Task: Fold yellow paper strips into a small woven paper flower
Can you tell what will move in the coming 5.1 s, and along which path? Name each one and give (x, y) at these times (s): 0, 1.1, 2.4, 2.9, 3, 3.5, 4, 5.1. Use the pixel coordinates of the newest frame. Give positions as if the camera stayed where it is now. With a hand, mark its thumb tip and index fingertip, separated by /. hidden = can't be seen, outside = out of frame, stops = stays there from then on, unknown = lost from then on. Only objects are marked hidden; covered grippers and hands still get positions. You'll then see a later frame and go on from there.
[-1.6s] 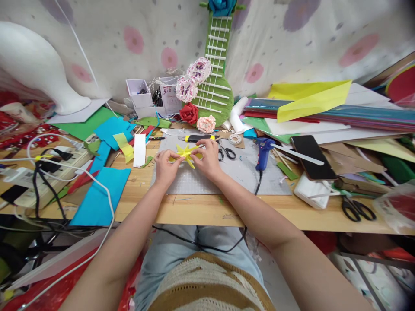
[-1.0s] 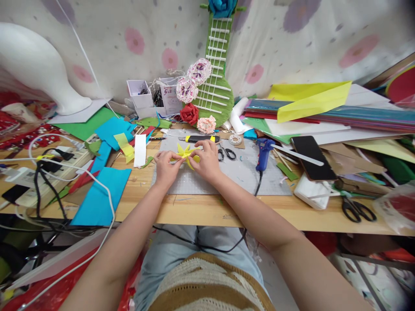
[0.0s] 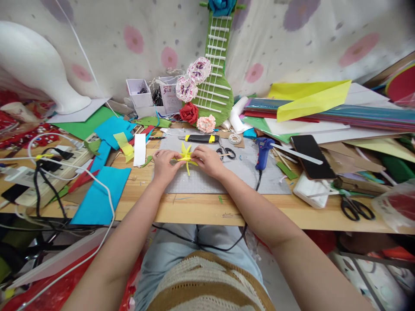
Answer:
yellow woven paper flower: (187, 157) (187, 160) (188, 160) (186, 158) (186, 157) (187, 152) (185, 152) (177, 156)
left hand: (185, 159)/(181, 159) (185, 161)/(181, 165) (184, 161)/(182, 163) (180, 159)/(181, 158) (176, 159)/(178, 156) (185, 158)/(183, 159) (184, 159)/(180, 151) (172, 153)/(174, 151)

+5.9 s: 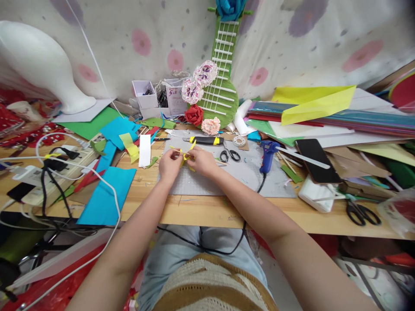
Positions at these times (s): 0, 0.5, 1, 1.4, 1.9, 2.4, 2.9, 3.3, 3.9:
yellow woven paper flower: (185, 156) (188, 155) (196, 158) stops
thin wooden skewer: (220, 164) (220, 164) (220, 164) (220, 164) (220, 164) (220, 164) (220, 164) (220, 164) (216, 155)
long pale translucent stick: hidden hidden hidden hidden hidden (252, 133) (148, 117) (79, 135) hidden
left hand: (182, 155)/(181, 150) (182, 155)/(182, 149) (170, 150)/(170, 142) (180, 148)/(184, 140) (184, 149)/(189, 142) (207, 137)/(205, 123) (153, 136)/(156, 138) (82, 118)/(98, 132) unknown
right hand: (188, 160)/(187, 159) (190, 160)/(188, 157) (234, 163)/(231, 162) (295, 166)/(297, 165) (297, 167)/(307, 173) (284, 134)/(287, 141) (275, 104)/(274, 103) (224, 158)/(228, 159) (222, 157)/(222, 158)

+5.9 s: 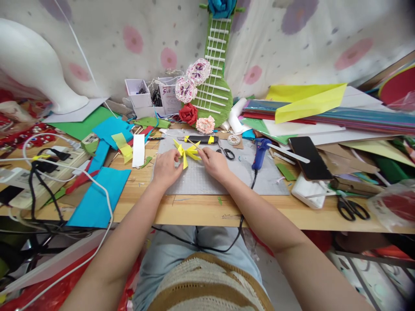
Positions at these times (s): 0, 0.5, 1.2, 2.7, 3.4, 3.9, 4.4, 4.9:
yellow woven paper flower: (185, 153) (184, 152) (186, 152) (191, 149) (194, 150) (193, 152) (186, 151) (184, 151)
left hand: (181, 164)/(180, 157) (174, 161)/(172, 154) (185, 167)/(186, 161) (184, 155)/(187, 154) (193, 154)/(191, 156) (186, 153)/(186, 156) (176, 157)/(186, 146) (175, 165)/(184, 152)
right hand: (198, 152)/(200, 155) (195, 164)/(190, 163) (194, 164)/(188, 162) (203, 158)/(200, 155) (195, 157)/(196, 156) (201, 161)/(202, 163) (199, 158)/(201, 162) (205, 158)/(202, 155)

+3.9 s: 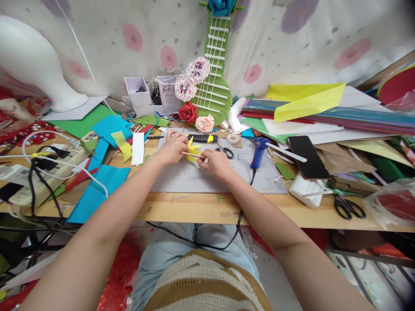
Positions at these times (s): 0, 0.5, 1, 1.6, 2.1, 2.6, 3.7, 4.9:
yellow woven paper flower: (192, 150) (185, 150) (183, 150) (187, 148) (185, 149) (185, 149) (186, 148) (183, 144)
left hand: (185, 152)/(185, 154) (176, 155)/(185, 144) (175, 163)/(183, 151) (177, 162)/(186, 153) (179, 166)/(185, 157) (181, 164)/(186, 160) (182, 162)/(186, 158) (181, 160)/(186, 150)
right hand: (200, 160)/(201, 162) (198, 157)/(200, 161) (204, 156)/(201, 154) (200, 154)/(197, 153) (193, 159)/(188, 160) (190, 161)/(189, 164) (186, 162)/(190, 161) (187, 156)/(188, 155)

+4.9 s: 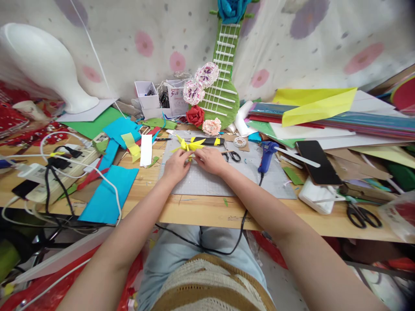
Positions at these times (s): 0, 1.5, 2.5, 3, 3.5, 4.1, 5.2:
left hand: (189, 161)/(193, 153) (189, 162)/(192, 159) (192, 164)/(196, 163) (192, 163)/(194, 163) (192, 162)/(193, 163) (192, 162)/(194, 161) (190, 159)/(191, 147)

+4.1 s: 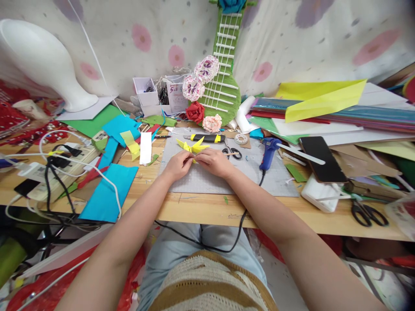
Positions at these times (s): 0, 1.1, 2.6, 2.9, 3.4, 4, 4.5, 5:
left hand: (191, 160)/(194, 159) (190, 156)/(190, 144) (191, 156)/(191, 144) (193, 156)/(193, 146) (190, 158)/(190, 145) (188, 155)/(189, 145) (187, 154)/(186, 147) (185, 157)/(186, 151)
right hand: (197, 160)/(195, 162) (200, 152)/(198, 152) (198, 153)/(195, 153) (196, 154)/(193, 154) (198, 152)/(196, 153) (196, 153)/(193, 153) (196, 153)/(194, 156) (196, 156)/(194, 159)

